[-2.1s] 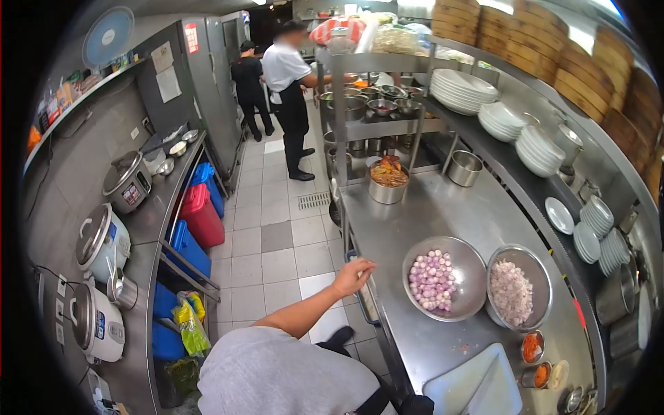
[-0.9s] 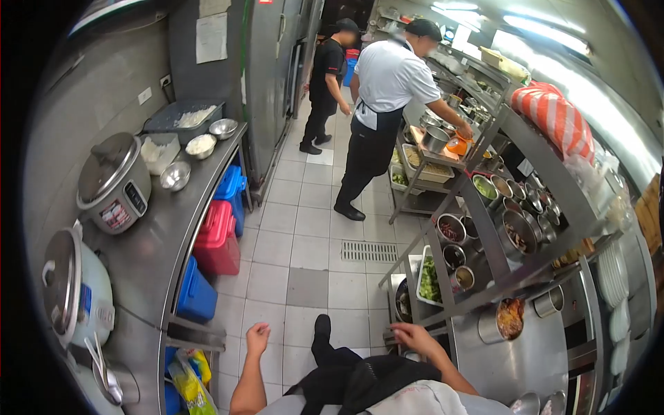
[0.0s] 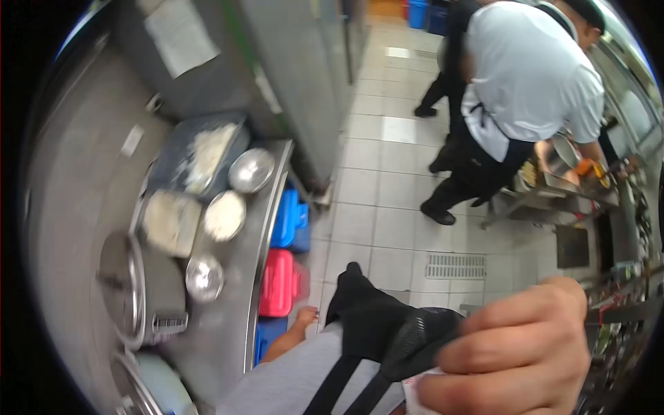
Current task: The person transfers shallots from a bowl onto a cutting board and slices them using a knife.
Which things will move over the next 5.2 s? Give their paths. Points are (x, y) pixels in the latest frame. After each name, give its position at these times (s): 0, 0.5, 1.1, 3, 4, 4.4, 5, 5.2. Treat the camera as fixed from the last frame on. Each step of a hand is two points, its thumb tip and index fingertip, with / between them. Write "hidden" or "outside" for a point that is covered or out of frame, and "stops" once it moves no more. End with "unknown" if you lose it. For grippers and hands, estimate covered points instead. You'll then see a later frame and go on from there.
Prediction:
left hand: (316, 308)/(318, 307) (342, 170)/(342, 170) (357, 127)/(358, 127) (448, 240)/(449, 236) outside outside unknown
right hand: (418, 408)/(425, 411) (454, 159)/(446, 160) (418, 92)/(411, 98) (365, 354)/(365, 349) outside/(309, 411) outside outside outside

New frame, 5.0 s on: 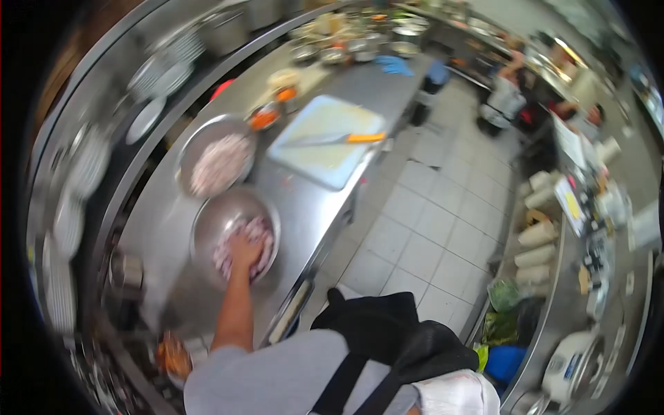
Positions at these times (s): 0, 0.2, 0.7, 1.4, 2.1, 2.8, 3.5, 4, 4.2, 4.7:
handful of peeled shallots: (247, 243) (255, 232) (252, 227) (248, 220) (284, 148) (303, 142) (319, 137) stops
handful of peeled shallots: hidden hidden hidden hidden hidden hidden hidden (241, 223) (240, 226) (228, 200)
left hand: (260, 234)/(250, 224) (270, 231)/(264, 217) (279, 205)/(266, 195) (257, 214)/(251, 205) (290, 143)/(288, 140) (329, 131)/(321, 121) (251, 211)/(232, 210) (253, 209)/(244, 203) (249, 208)/(242, 205) (243, 174)/(238, 171)
right hand: (417, 336)/(416, 336) (416, 320)/(417, 317) (432, 173)/(431, 173) (383, 138)/(380, 137) (362, 135)/(358, 128) (371, 144)/(370, 144) (372, 150)/(371, 151) (371, 150)/(370, 151) (372, 146)/(371, 147) (370, 143)/(370, 143)

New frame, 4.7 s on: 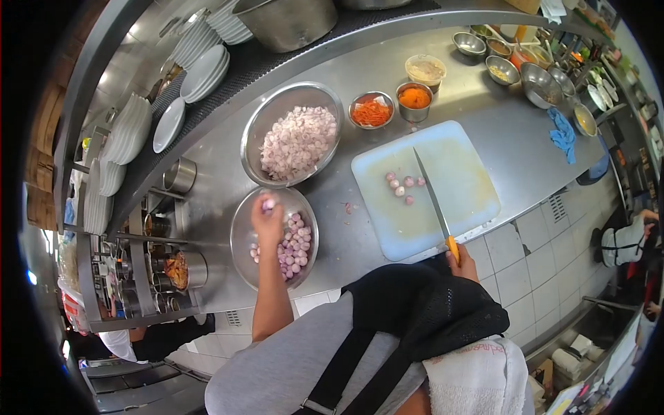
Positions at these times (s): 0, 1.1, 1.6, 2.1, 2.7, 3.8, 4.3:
knife with orange handle: (438, 206) (431, 207) (440, 206) (441, 202) (442, 205) (471, 215) (481, 208)
handful of peeled shallots: (268, 204) (407, 180) stops
peeled purple shallot: hidden (334, 169) (334, 169) (334, 169) (334, 169) (340, 174) (346, 180)
left hand: (281, 203)/(276, 196) (419, 201)/(422, 184) (427, 227)/(429, 217) (412, 260)/(410, 258) (391, 208)/(388, 195) (344, 171)/(337, 166) (350, 180)/(341, 173)
right hand: (449, 250)/(453, 243) (434, 253)/(442, 242) (446, 250)/(444, 246) (459, 242)/(455, 242) (458, 247)/(453, 246) (497, 253)/(492, 252) (515, 244)/(508, 243)

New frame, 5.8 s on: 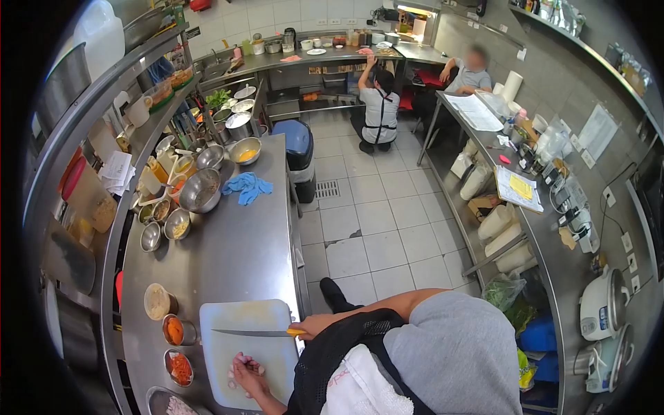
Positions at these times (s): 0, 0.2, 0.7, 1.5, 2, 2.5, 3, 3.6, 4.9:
knife with orange handle: (262, 333) (268, 330) (281, 327) (272, 323) (272, 323) (271, 327) (264, 330) (263, 329) (270, 329)
peeled purple shallot: (242, 358) (240, 352) (225, 353) (234, 345) (241, 337) stops
left hand: (234, 356)/(239, 350) (234, 349)/(238, 343) (231, 354)/(225, 344) (241, 343)/(234, 337) (244, 334)/(242, 332) (242, 337)/(242, 335) (242, 337)/(242, 336) (242, 338)/(241, 336) (245, 336)/(239, 331)
right hand: (300, 336)/(291, 327) (307, 330)/(299, 323) (320, 323)/(313, 317) (305, 326)/(304, 317) (306, 323)/(307, 316) (309, 323)/(308, 317) (302, 326)/(303, 320) stops

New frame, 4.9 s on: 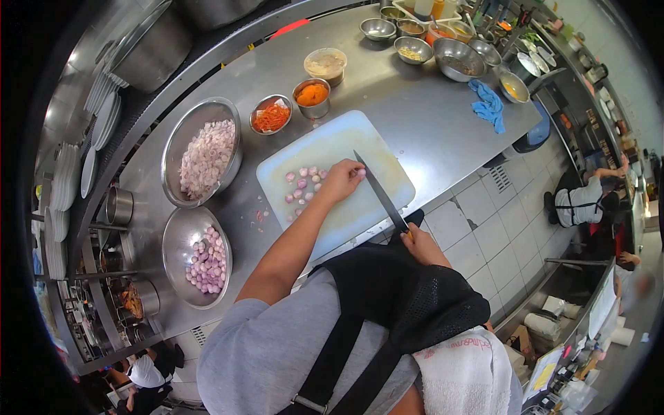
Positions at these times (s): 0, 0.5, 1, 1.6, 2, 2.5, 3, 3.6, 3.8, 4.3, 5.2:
left hand: (361, 173)/(363, 165) (353, 162)/(360, 154) (363, 179)/(363, 171) (361, 178)/(363, 175) (360, 177)/(363, 174) (360, 177)/(362, 175) (361, 175)/(361, 171) (356, 179)/(359, 176) stops

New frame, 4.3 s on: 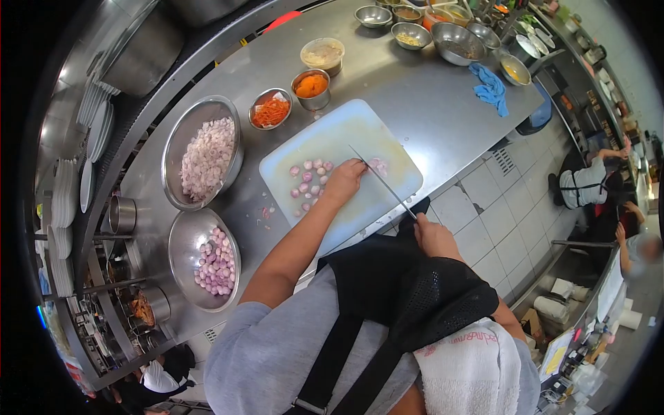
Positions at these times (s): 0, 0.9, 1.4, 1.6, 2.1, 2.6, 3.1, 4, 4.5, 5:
peeled purple shallot: hidden (328, 166) (328, 166) (328, 166) (328, 166) (328, 166) (328, 166) (328, 166) (330, 164) (346, 156)
left hand: (362, 170)/(366, 166) (363, 169)/(365, 166) (364, 173)/(367, 171) (364, 172)/(367, 169) (363, 171)/(366, 169) (363, 171)/(366, 168) (363, 171)/(366, 168) (362, 173)/(365, 169) (329, 165)/(333, 155) (343, 158)/(346, 147)

